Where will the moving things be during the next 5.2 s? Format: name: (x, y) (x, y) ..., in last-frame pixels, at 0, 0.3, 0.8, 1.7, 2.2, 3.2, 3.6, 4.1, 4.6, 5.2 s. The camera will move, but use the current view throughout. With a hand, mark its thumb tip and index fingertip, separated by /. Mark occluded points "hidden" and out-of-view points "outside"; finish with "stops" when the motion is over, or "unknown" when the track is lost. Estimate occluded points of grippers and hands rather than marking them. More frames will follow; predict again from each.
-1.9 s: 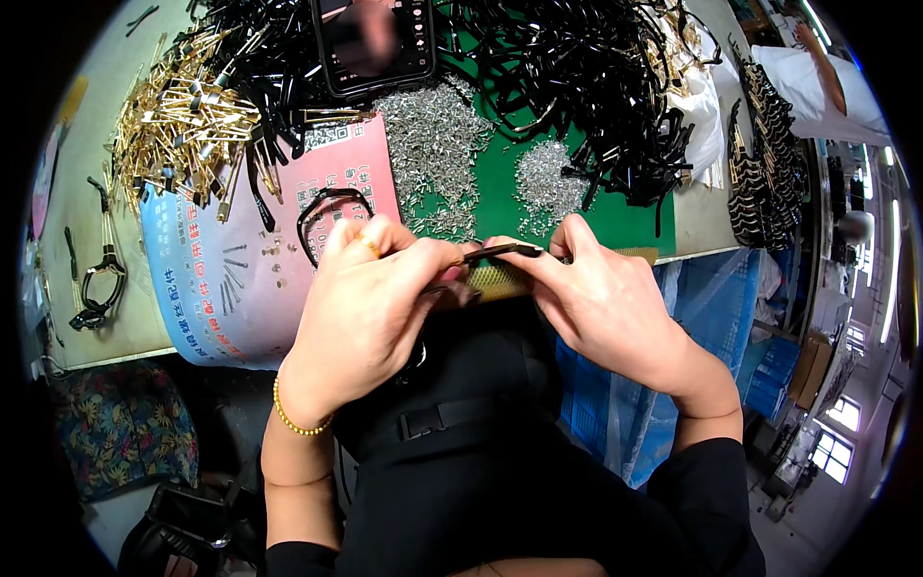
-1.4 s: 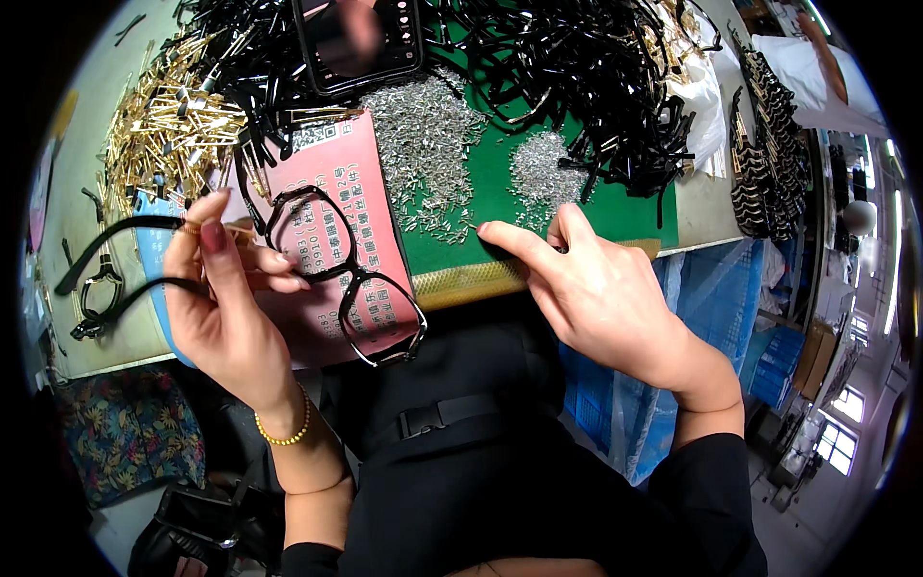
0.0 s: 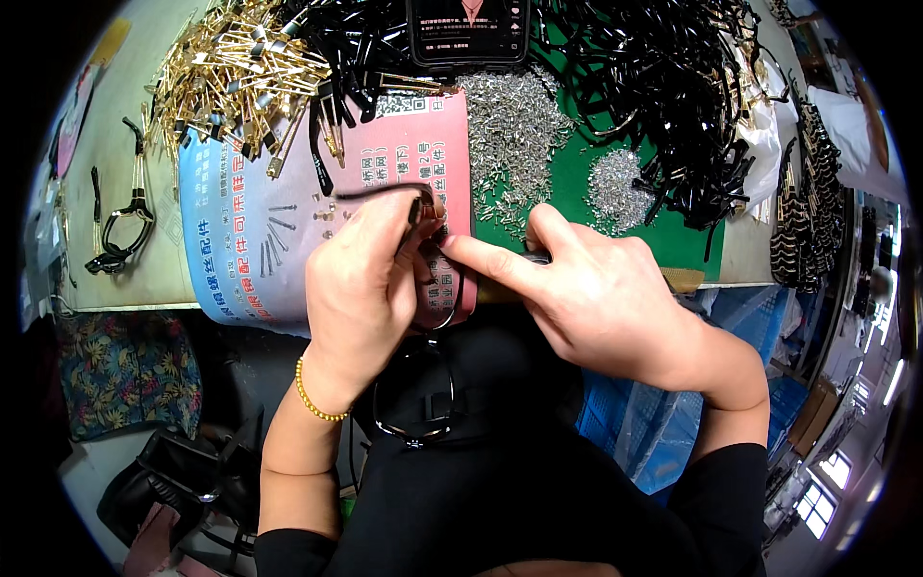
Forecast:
black eyeglass frame front: (428, 335) (427, 334) (425, 332) (426, 335) (428, 338) (406, 199) (403, 181) stops
black and gold temple arm: (411, 188) (395, 161) (399, 175) (417, 171) (397, 129) (301, 29) (314, 16) (325, 16) (301, 28) (293, 38)
black and gold temple arm: (414, 213) (388, 196) (399, 225) (407, 236) (386, 192) (258, 285) (368, 390) (341, 394) (381, 342) (325, 307)
black electric screwdriver: (538, 258) (530, 257) (526, 263) (527, 251) (521, 253) (613, 253) (593, 275) hidden hidden hidden
left hand: (397, 226)/(412, 225) (411, 217)/(414, 218) (421, 218)/(424, 197) (404, 239)/(424, 210) (416, 209)/(424, 192) (306, 264)/(298, 248) (423, 313)/(405, 312) (403, 318)/(392, 316) (389, 309)/(396, 303) (381, 295)/(383, 288)
right hand: (541, 289)/(467, 245) (534, 281)/(460, 239) (519, 281)/(457, 237) (518, 269)/(479, 232) (511, 260)/(495, 213) (602, 276)/(551, 210) (565, 300)/(509, 251) (524, 313)/(440, 278) (522, 317)/(444, 283) (508, 314)/(461, 273)

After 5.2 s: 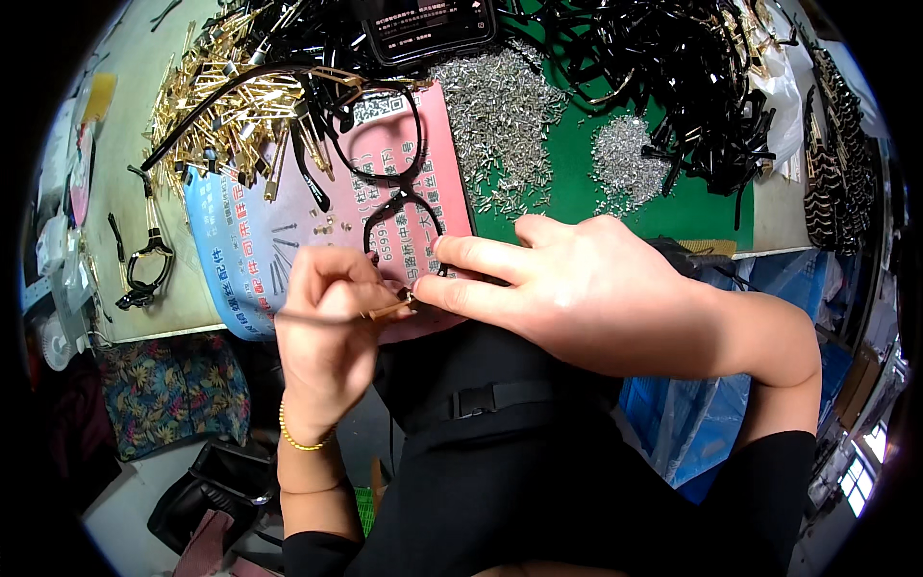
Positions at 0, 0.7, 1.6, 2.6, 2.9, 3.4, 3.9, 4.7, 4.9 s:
black eyeglass frame front: (402, 188) (411, 195) (143, 268) (143, 276) stops
black and gold temple arm: (248, 75) (298, 66) hidden hidden hidden hidden hidden hidden hidden
black and gold temple arm: (335, 319) (338, 359) hidden hidden hidden hidden hidden hidden hidden
black electric screwdriver: hidden hidden (739, 150) (687, 298) (658, 315) (647, 337) (666, 251) (665, 255) (716, 240)
black plastic temple tip: hidden hidden hidden hidden (586, 314) (617, 334) (554, 207) (631, 214) (717, 203)
gold metal temple piece: hidden hidden hidden hidden hidden (555, 334) (508, 293) (564, 289) (562, 283)
left hand: (391, 300)/(387, 296) (406, 304)/(400, 296) (148, 208)/(124, 204) (207, 221)/(203, 211) (472, 304)/(498, 290) (537, 349)/(564, 323) (505, 318)/(521, 267) (567, 311)/(579, 300) (567, 306)/(577, 310)
right hand: (520, 308)/(464, 272) (650, 204)/(643, 175) (720, 141)/(722, 127) (630, 313)/(633, 280) (602, 329)/(605, 305) (604, 356)/(620, 328) (653, 265)/(654, 223) (603, 251)/(598, 246) (650, 237)/(656, 222)

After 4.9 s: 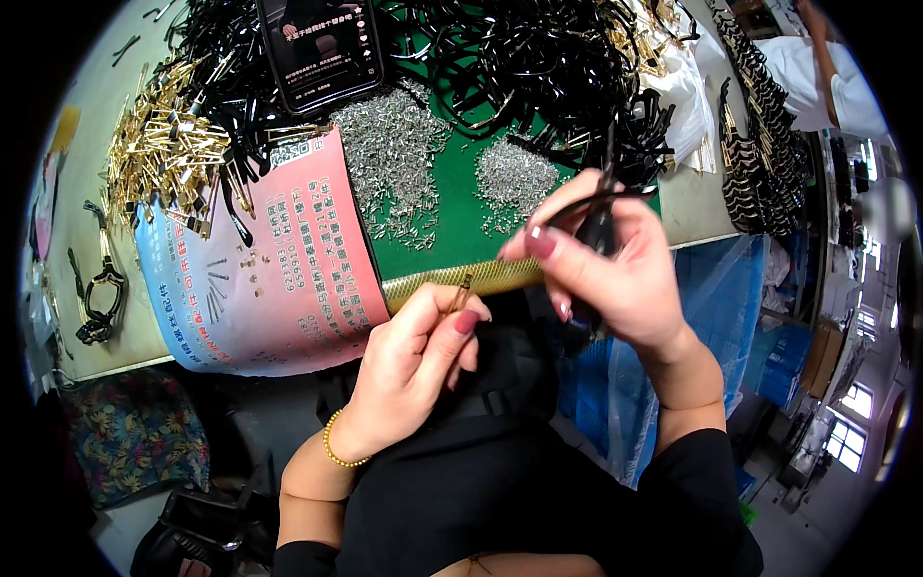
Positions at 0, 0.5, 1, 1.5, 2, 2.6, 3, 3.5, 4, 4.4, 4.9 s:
black electric screwdriver: (597, 234) (572, 277) (579, 280) (562, 297) (578, 249) (572, 284) (566, 313) (556, 354) (360, 245) (292, 217) (587, 272)
black plastic temple tip: (594, 199) (570, 271) (573, 275) (552, 301) (472, 162) (401, 189) (418, 184) (437, 190) (149, 247) (179, 327) hidden
gold metal temple piece: (461, 296) (468, 302) (470, 314) (481, 323) (460, 243) (394, 269) (402, 264) (415, 260) (186, 266) hidden hidden
left hand: (466, 316)/(480, 320) (453, 321)/(457, 302) (460, 330)/(459, 312) (472, 327)/(474, 314) (460, 253)/(449, 244) (399, 276)/(411, 256) (408, 276)/(423, 257) (417, 277)/(415, 242) (204, 271)/(187, 232) (177, 245)/(178, 227) (228, 169)/(222, 178)
right hand: (528, 240)/(535, 226) (506, 292)/(523, 276) (510, 296)/(519, 282) (510, 319)/(520, 279) (551, 276)/(514, 241) (548, 274)/(511, 240) (527, 277)/(485, 238) (476, 294)/(446, 251) (349, 271)/(360, 243) (298, 241)/(319, 209) (513, 316)/(502, 258)

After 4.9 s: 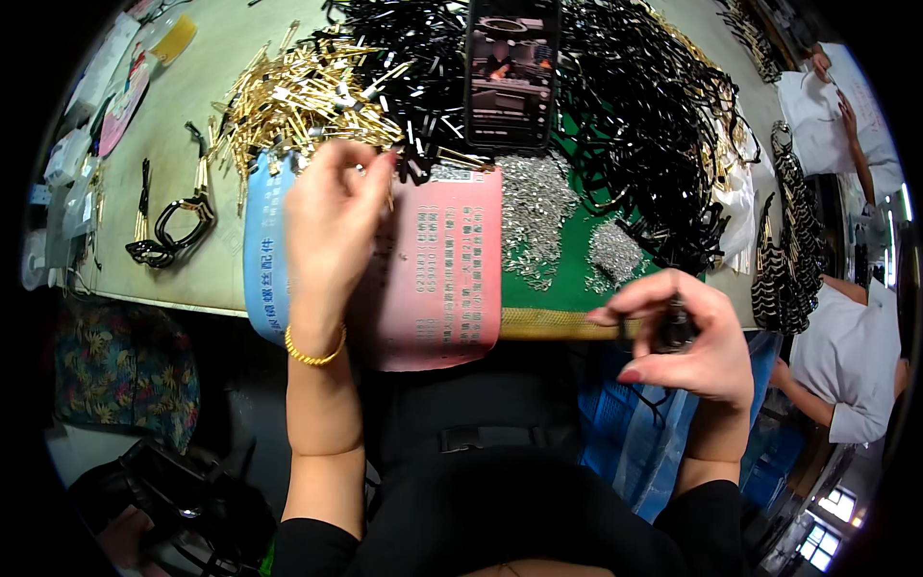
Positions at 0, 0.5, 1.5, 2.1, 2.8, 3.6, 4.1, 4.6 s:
black electric screwdriver: (674, 326) (676, 318) (630, 337) (641, 313) (628, 393) (605, 193) (608, 253) (607, 309)
black plastic temple tip: hidden hidden (530, 394) (437, 330) (456, 316) (327, 277) (322, 353) (426, 314)
black plastic temple tip: (622, 329) (614, 324) (602, 317) (503, 233) (544, 238) (345, 160) (278, 247) (489, 200)
gold metal temple piece: hidden (535, 304) hidden (505, 300) (519, 294) (384, 217) (361, 256) (474, 240)
black eyeglass frame front: hidden hidden hidden hidden hidden hidden (559, 328) (464, 296)
left hand: (386, 162)/(374, 168) (531, 332)/(532, 302) (555, 352)/(555, 342) (512, 314)/(514, 302) (520, 307)/(528, 288) (401, 242)/(405, 211) (386, 262)/(391, 217) (471, 254)/(485, 235)
right hand: (619, 350)/(619, 307) (641, 311)/(643, 307) (595, 340)/(602, 316) (618, 329)/(596, 294) (584, 333)/(553, 291) (589, 225)/(609, 212) (574, 284)/(571, 300) (587, 328)/(561, 287)

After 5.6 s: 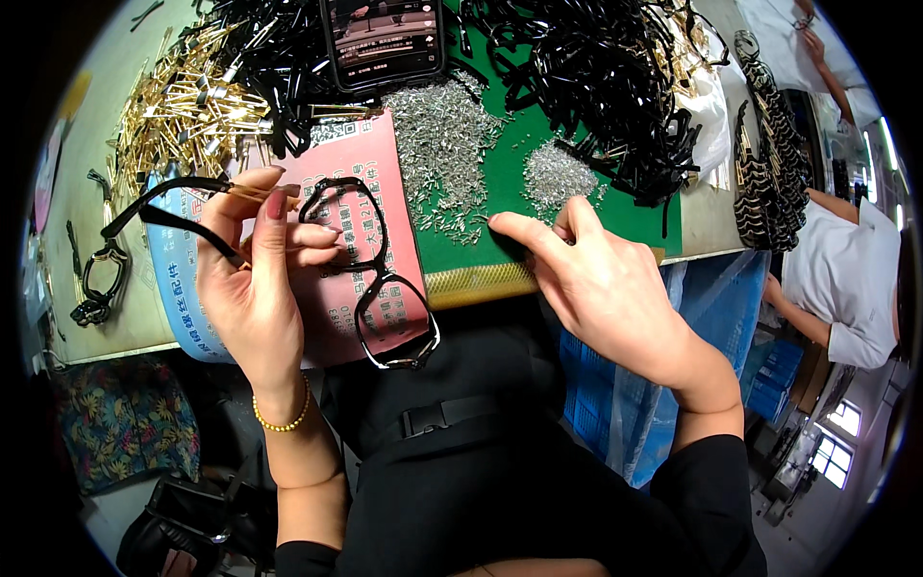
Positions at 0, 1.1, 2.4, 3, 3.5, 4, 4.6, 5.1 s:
black electric screwdriver: hidden (490, 264) (527, 237) (543, 243) (553, 243) (539, 242) hidden hidden
black plastic temple tip: (190, 228) (330, 218) (344, 192) (249, 235) (184, 274) (330, 416) (289, 398) (302, 394)
gold metal temple piece: hidden hidden hidden hidden (257, 270) (363, 342) (357, 324) (362, 300)
black plastic temple tip: (162, 188) (316, 206) (348, 165) (240, 72) (240, 72) (193, 86) (200, 85) (188, 134)
gold metal temple piece: (251, 193) (383, 228) (380, 219) (301, 108) (301, 108) (280, 99) stops
black eyeglass frame front: (378, 267) (387, 343) (399, 343) (357, 220) (357, 220) (342, 200) (344, 198) (348, 190)
left hand: (267, 200)/(269, 169) (374, 250)/(381, 225) (378, 235)/(380, 211) (242, 151)/(225, 114) (250, 275)/(250, 257) (373, 324)/(360, 329) (364, 316)/(349, 316) (348, 313)/(353, 300)
right hand: (550, 269)/(506, 221) (500, 293)/(427, 262) (455, 259)/(424, 211) (549, 261)/(503, 219) (546, 266)/(489, 226) (541, 265)/(471, 222) (484, 311)/(406, 276) (480, 313)/(415, 278)

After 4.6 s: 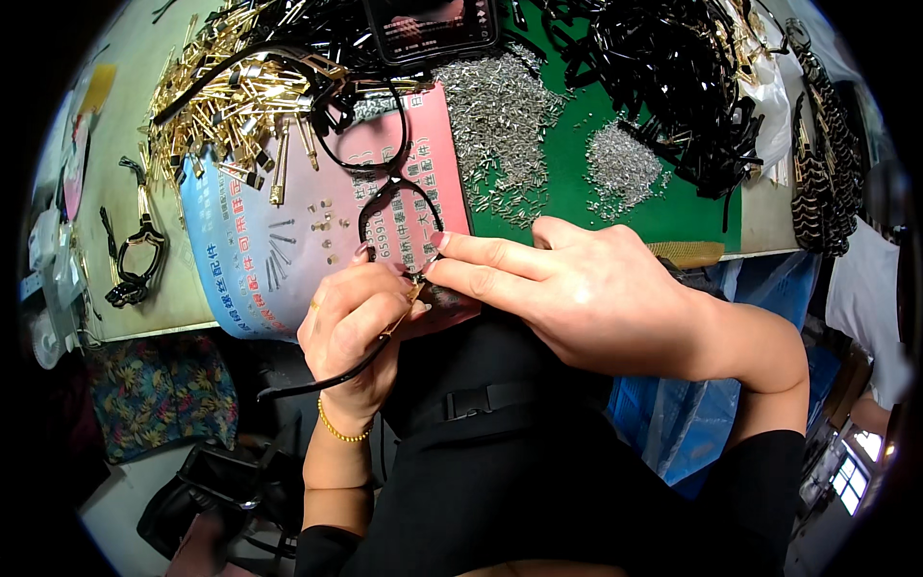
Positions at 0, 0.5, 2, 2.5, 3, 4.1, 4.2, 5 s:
black electric screwdriver: hidden hidden (612, 230) (575, 262) (625, 230) (714, 144) (729, 150) (654, 293)
black plastic temple tip: (329, 382) (343, 379) (340, 354) (143, 462) hidden hidden hidden hidden
gold metal temple piece: (405, 307) (411, 282) (407, 293) (250, 492) hidden hidden hidden hidden
black plastic temple tip: (224, 65) (212, 116) hidden hidden hidden hidden hidden hidden
black eyeglass frame front: (392, 176) (396, 168) (400, 165) (222, 401) (132, 264) stops
black plastic temple tip: hidden hidden hidden hidden hidden (672, 125) (678, 111) (595, 287)
left hand: (412, 299)/(396, 300) (395, 295)/(401, 283) (417, 281)/(407, 285) (269, 398)/(263, 396) (157, 225)/(131, 234) (357, 267)/(370, 245) (392, 277)/(407, 253) (554, 310)/(568, 268)
right hand: (539, 300)/(459, 259) (535, 302)/(468, 262) (492, 270)/(448, 246) (546, 286)/(544, 249) (590, 234)/(583, 242) (688, 139)/(704, 130) (688, 152)/(702, 140) (609, 303)/(621, 266)

